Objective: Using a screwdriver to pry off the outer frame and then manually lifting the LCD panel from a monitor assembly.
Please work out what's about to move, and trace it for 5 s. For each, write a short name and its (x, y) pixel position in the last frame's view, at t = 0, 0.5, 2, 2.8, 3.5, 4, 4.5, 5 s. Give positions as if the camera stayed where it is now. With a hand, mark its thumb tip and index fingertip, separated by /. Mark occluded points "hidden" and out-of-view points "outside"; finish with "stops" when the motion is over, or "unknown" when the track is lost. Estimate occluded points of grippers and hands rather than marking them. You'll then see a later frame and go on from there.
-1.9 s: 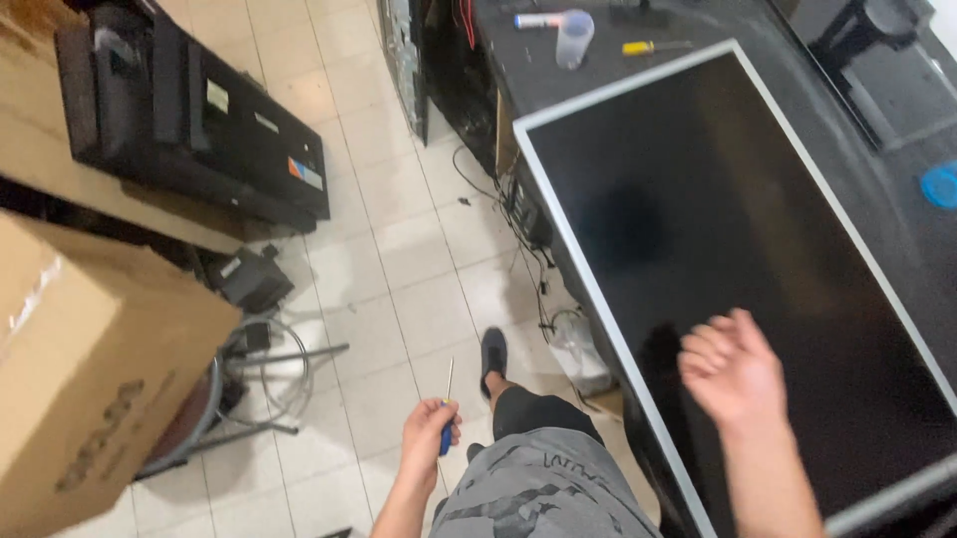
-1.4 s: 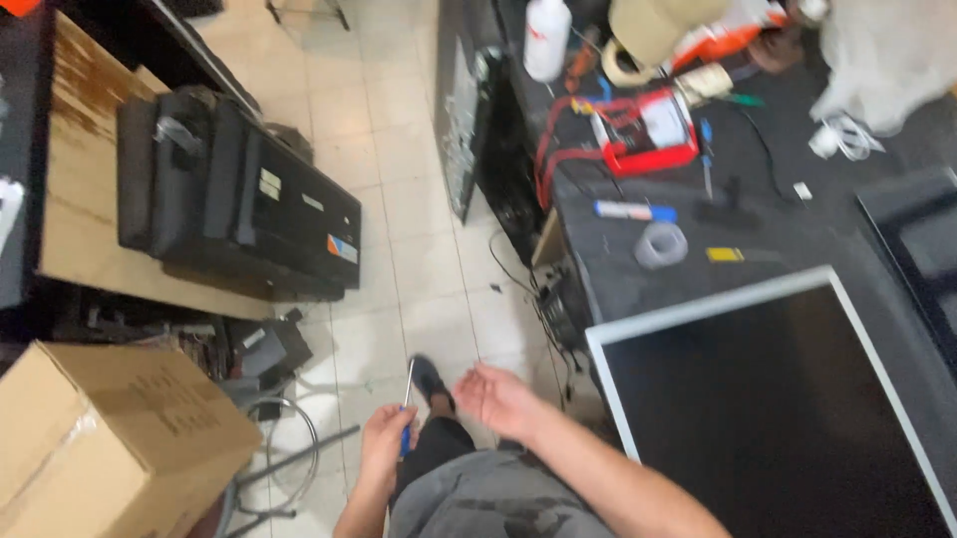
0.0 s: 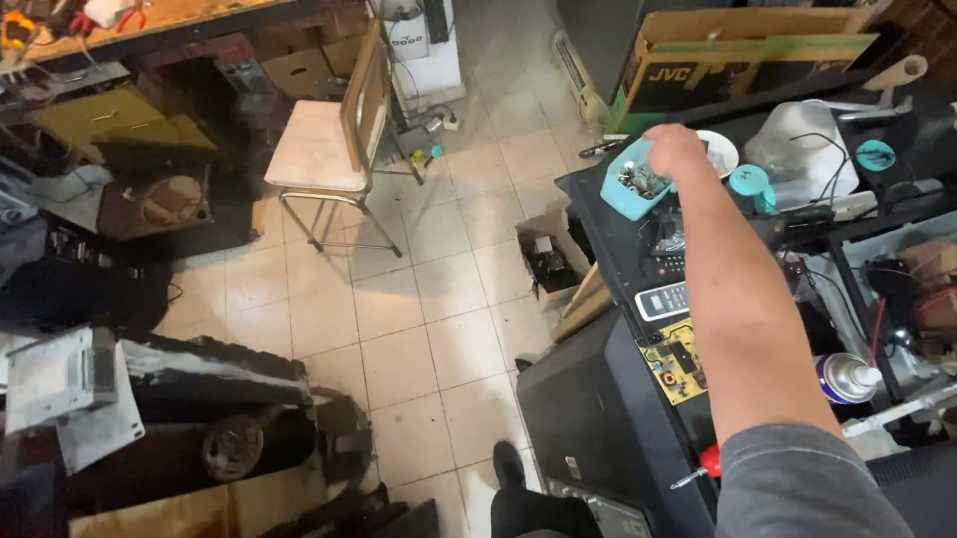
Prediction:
blue and yellow handled screwdriver: outside (346, 474) outside outside stops
right hand: (651, 147)/(642, 135) (588, 460)/(576, 451) outside outside outside outside unknown

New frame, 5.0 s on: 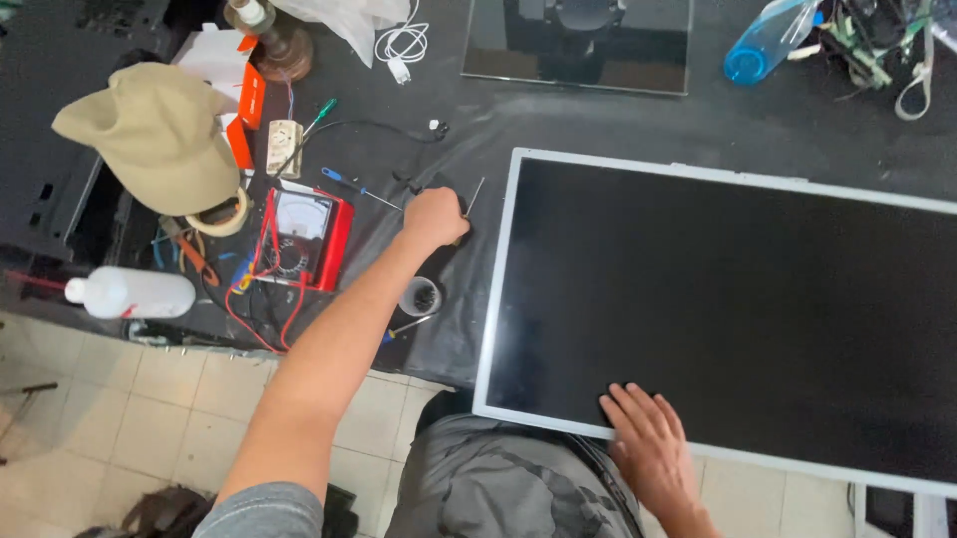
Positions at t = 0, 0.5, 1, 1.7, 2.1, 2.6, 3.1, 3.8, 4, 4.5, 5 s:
LCD panel with silver metal frame: (740, 314) (726, 314) (729, 310) (746, 321) (836, 251) (949, 41) (920, 30) (858, 33) (852, 36) (843, 40) (858, 35)
small yellow flathead screwdriver: (468, 209) (409, 280) (456, 408) (450, 386) (465, 248) outside outside outside outside outside outside
left hand: (452, 229)/(449, 239) (432, 325)/(436, 294) (473, 396)/(467, 383) (467, 388)/(459, 371) (472, 244)/(452, 200) outside outside (631, 27)/outside (634, 23)/outside (635, 28)/outside (678, 25)/outside
right hand: (613, 440)/(606, 399) (690, 462)/(674, 414) (776, 459)/(743, 411) (827, 468)/(772, 415) outside outside outside outside outside outside outside

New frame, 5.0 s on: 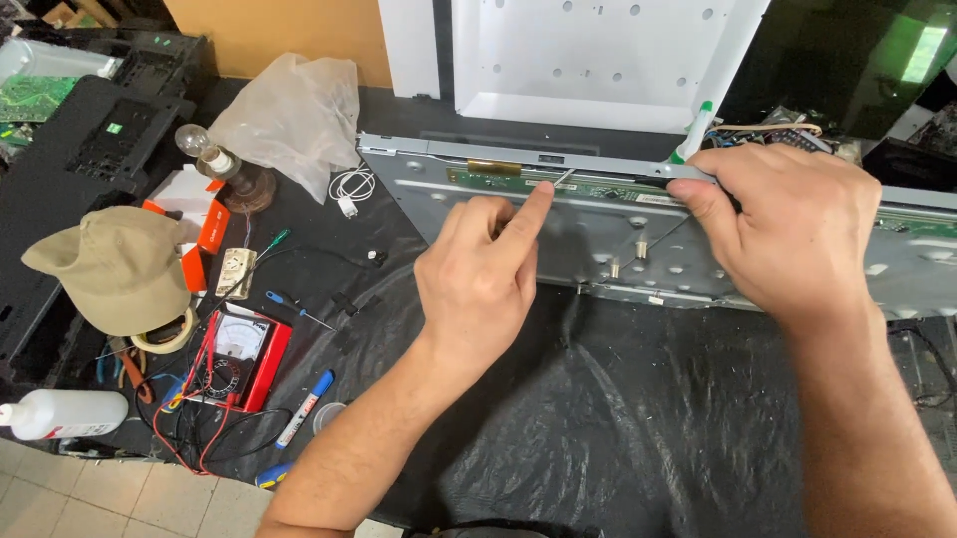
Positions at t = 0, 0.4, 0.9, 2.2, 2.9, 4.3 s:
LCD panel with silver metal frame: (646, 233) (650, 241) (646, 242) (640, 244) (652, 251) (603, 242)
small yellow flathead screwdriver: (555, 184) (560, 186) (530, 210) (554, 190) (551, 192) (381, 183)
left hand: (501, 225)/(545, 182) (497, 226)/(525, 218) (482, 246)/(516, 217) (491, 262)/(532, 193) (538, 256)/(542, 201) (368, 233)/(374, 192)
right hand: (678, 172)/(695, 173) (679, 187)/(695, 184) (681, 187)/(698, 184) (662, 189)/(701, 175) (583, 173)/(604, 182) (599, 177)/(615, 175)

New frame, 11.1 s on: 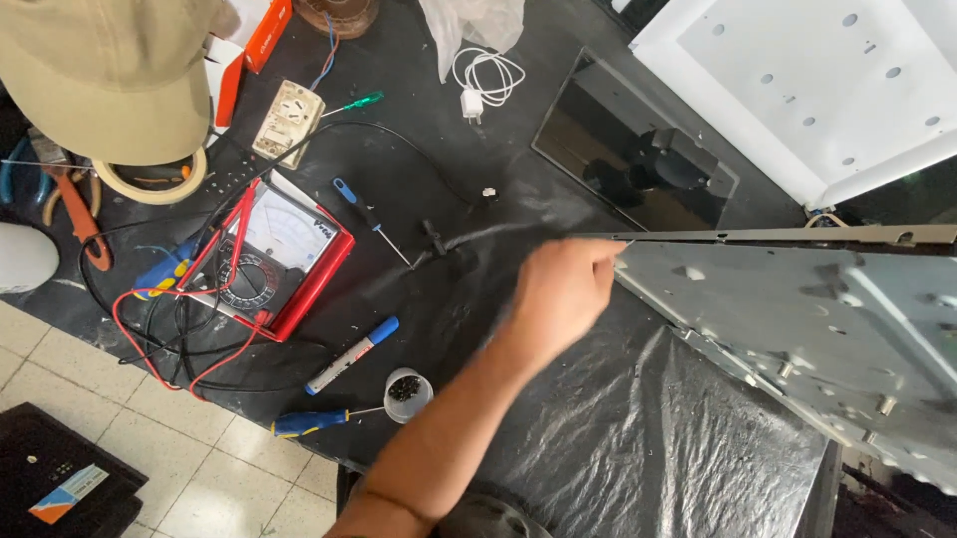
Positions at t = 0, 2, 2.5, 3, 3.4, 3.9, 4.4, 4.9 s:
LCD panel with silver metal frame: hidden hidden hidden (833, 301) outside outside outside outside
small yellow flathead screwdriver: (624, 244) (604, 236) (564, 228) (767, 303) outside outside outside (942, 353)
left hand: (610, 261)/(626, 251) (594, 251)/(601, 250) (561, 242)/(565, 251) (831, 311)/(775, 325) outside outside outside outside

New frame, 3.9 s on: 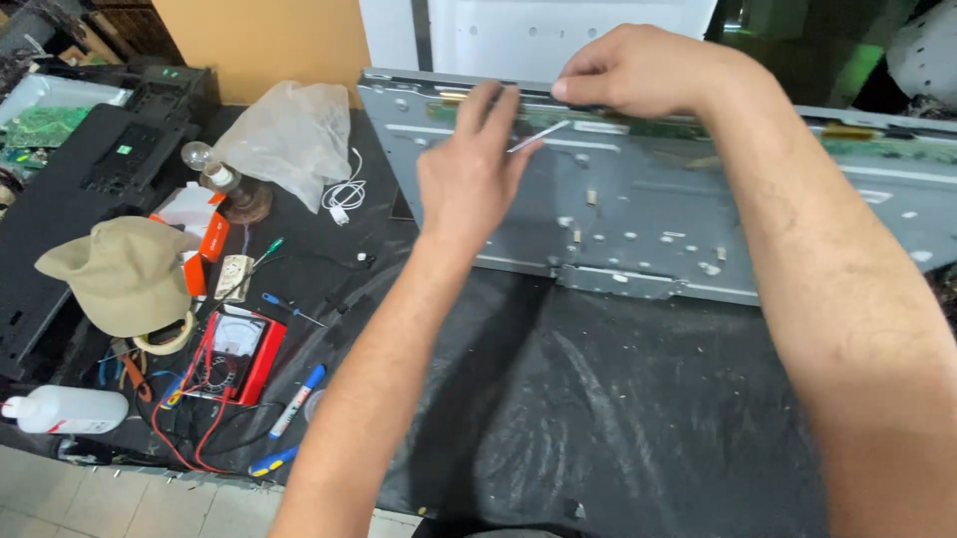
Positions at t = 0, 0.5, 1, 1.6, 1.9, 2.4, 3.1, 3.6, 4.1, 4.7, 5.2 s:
LCD panel with silver metal frame: (636, 194) (681, 205) (709, 215) (707, 216) (712, 222) (714, 216) (747, 213) (801, 212) (805, 216) (789, 247) (848, 280)
small yellow flathead screwdriver: (531, 140) (524, 140) (501, 174) (493, 183) (492, 185) (477, 187) (950, 208) (941, 209) (931, 210) (696, 218) (718, 265)
left hand: (538, 143)/(511, 88) (537, 141)/(507, 97) (520, 153)/(503, 117) (509, 157)/(496, 125) (506, 161)/(495, 127) (497, 159)/(478, 128) (912, 230)/(941, 223) (914, 200)/(918, 192) (951, 221)/(910, 247) (754, 221)/(660, 207) (779, 258)/(700, 239)
right hand: (558, 89)/(566, 102) (813, 126)/(802, 124) (927, 182)/(914, 144) (936, 168)/(919, 163) outside outside outside outside outside outside outside

